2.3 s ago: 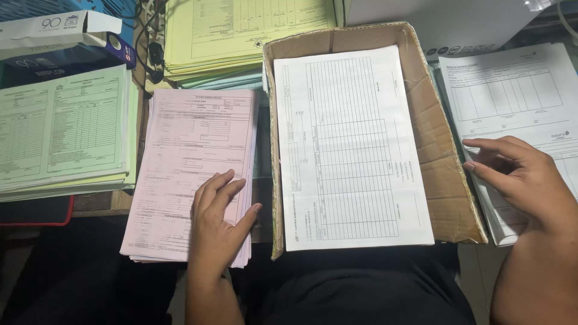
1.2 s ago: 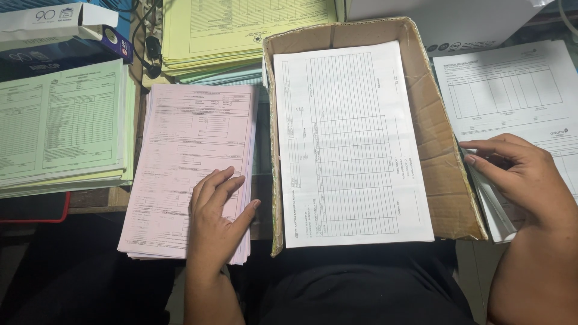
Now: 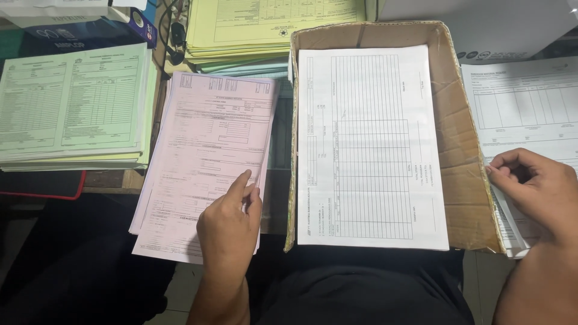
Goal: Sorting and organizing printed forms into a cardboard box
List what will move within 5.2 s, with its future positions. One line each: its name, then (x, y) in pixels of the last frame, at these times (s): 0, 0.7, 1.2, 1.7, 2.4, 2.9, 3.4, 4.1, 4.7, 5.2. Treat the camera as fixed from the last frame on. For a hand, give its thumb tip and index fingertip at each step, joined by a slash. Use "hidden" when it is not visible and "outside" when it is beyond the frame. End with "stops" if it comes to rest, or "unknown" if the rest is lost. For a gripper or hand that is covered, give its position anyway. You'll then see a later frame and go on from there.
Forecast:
pink form with text sections: (210, 170) (223, 164) (320, 176) (385, 161) (377, 152) (371, 50) stops
white warehouse material request form: (533, 144) (535, 145) (535, 145) (554, 148) (559, 137) (433, 138) (390, 167) (395, 168) (366, 146) (366, 146)
left hand: (253, 191)/(247, 175) (255, 191)/(246, 189) (395, 256)/(404, 256) (440, 282)/(465, 247) (384, 244)/(387, 267) (429, 285)/(430, 233) (350, 200)/(384, 224) (397, 292)/(375, 264) (324, 311)/(303, 310) (298, 281)/(287, 180)
right hand: (489, 170)/(491, 173) (489, 171)/(491, 174) (490, 169)/(491, 170) (509, 167)/(512, 165) (531, 161)/(538, 164) (432, 255)/(443, 246) (481, 320)/(455, 238) (426, 288)/(398, 259) (442, 265)/(439, 239) (537, 239)/(472, 158)

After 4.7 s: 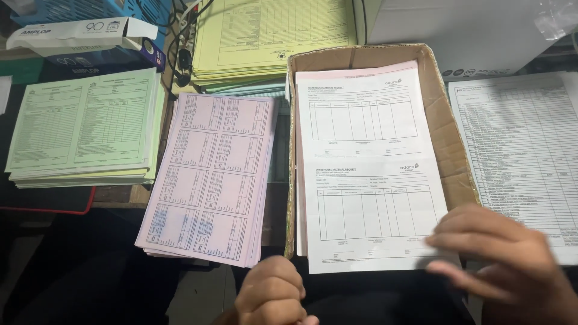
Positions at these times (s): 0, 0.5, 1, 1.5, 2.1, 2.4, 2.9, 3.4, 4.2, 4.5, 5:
pink eight-panel form: (210, 176) (210, 176) (210, 176) (210, 176) (210, 176) (210, 176) (212, 179) (212, 179) (212, 176) (208, 176) (266, 156)
white checklist form: (524, 162) (524, 162) (524, 162) (524, 162) (524, 162) (536, 155) (496, 157) (501, 155) (511, 157) stops
left hand: (320, 310)/(301, 312) (295, 281)/(286, 190) (338, 261)/(287, 215) (266, 265)/(222, 228) (264, 223)/(247, 193) (264, 222)/(243, 193) (249, 215)/(245, 197) (249, 212)/(243, 206) (244, 208)/(237, 200) (235, 206)/(235, 199) (287, 237)/(287, 230)
right hand: (433, 268)/(429, 243) (516, 240)/(460, 167) (405, 262)/(469, 214) (523, 208)/(496, 180) (487, 182)/(493, 186) (490, 177)/(493, 186) stops

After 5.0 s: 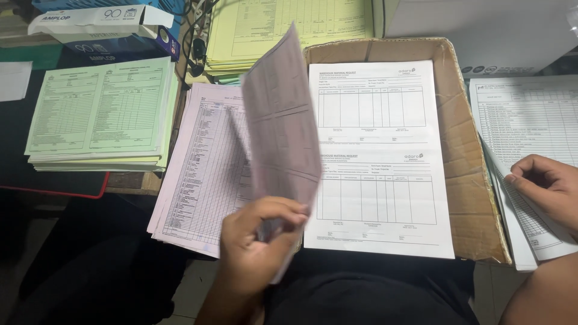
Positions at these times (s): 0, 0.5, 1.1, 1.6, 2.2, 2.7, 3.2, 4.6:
pink eight-panel form: (282, 144) (383, 170) (375, 154) (328, 170) stops
white checklist form: (539, 155) (543, 159) (534, 159) (436, 174) (440, 179) (414, 177) (395, 187) (378, 152)
left hand: (299, 227)/(300, 219) (458, 300)/(450, 210) (400, 266)/(414, 214) (387, 216)/(378, 244) (400, 231)/(347, 158) (368, 213)/(358, 159) (353, 197)/(349, 150) (291, 237)/(282, 189)
right hand: (508, 176)/(513, 186) (511, 177)/(518, 189) (553, 197)/(563, 204) (426, 274)/(415, 257) (445, 303)/(413, 236) (505, 321)/(490, 268) (497, 265)/(475, 222) (511, 230)/(504, 173)

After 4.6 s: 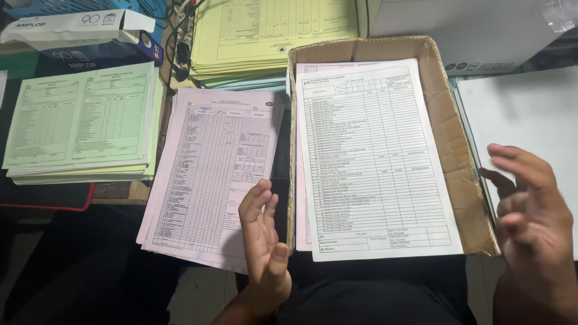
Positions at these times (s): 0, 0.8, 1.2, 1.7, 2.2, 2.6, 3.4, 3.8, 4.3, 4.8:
blank white sheet: (533, 158) (533, 158) (533, 158) (550, 150) (526, 151) stops
left hand: (283, 244)/(272, 194) (351, 259)/(277, 211) (319, 270)/(280, 201) (281, 259)/(279, 206) (266, 209)/(247, 188) (252, 208)/(248, 191) (250, 202)/(243, 188) (252, 199)/(241, 192) (251, 198)/(242, 194) (247, 197)/(231, 195)
right hand: (500, 226)/(491, 169) (539, 198)/(487, 177) (484, 187)/(502, 173) (511, 176)/(521, 164) (510, 174)/(521, 156) stops

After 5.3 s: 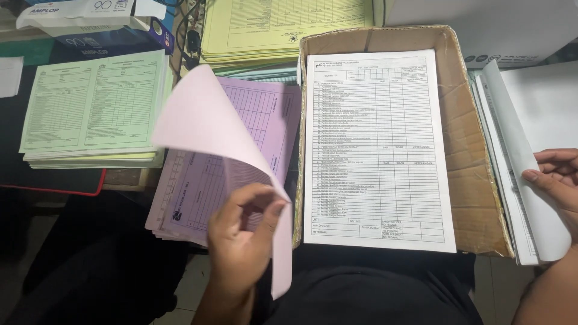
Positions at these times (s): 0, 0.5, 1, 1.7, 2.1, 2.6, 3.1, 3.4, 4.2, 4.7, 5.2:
pink form with dense table: (230, 158) (360, 163) (373, 150) (310, 153) (310, 153) (310, 153) (310, 153) (310, 153) hidden hidden hidden
blank white sheet: (545, 152) (547, 151) (506, 161) (417, 182) (387, 142) (379, 147) stops
white two-part form with round logos: hidden hidden (556, 158) (556, 158) (556, 158) (556, 158) (556, 158) (556, 158) (556, 158) (556, 158) (576, 149)
left hand: (283, 210)/(276, 197) (433, 246)/(437, 205) (413, 253)/(434, 211) (357, 219)/(384, 183) (316, 242)/(323, 250) (302, 243)/(293, 220) (308, 232)/(298, 185) (292, 227)/(285, 172) (350, 252)/(328, 192) (335, 282)/(302, 187) (279, 212)/(261, 172)

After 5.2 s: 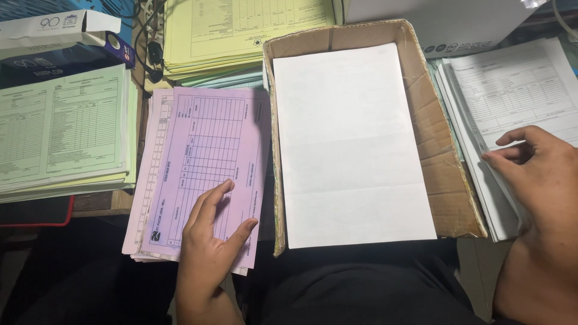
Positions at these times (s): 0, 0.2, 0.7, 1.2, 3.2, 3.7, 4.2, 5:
purple form: (209, 172) (209, 172) (209, 172) (205, 175) (343, 170) (342, 171) (332, 100) (332, 100)
white two-part form with round logos: (522, 131) (517, 128) (496, 133) (496, 133) hidden (407, 168) (348, 215) (330, 176)
left hand: (253, 221)/(232, 182) (259, 215)/(234, 180) (255, 212)/(235, 191) (241, 210)/(237, 194) (348, 252)/(370, 236) (391, 252)/(399, 250) (368, 262)/(361, 265) outside/(265, 320)
right hand: (485, 153)/(498, 145) (478, 149)/(507, 144) (474, 146)/(496, 145) (480, 142)/(488, 147) unknown

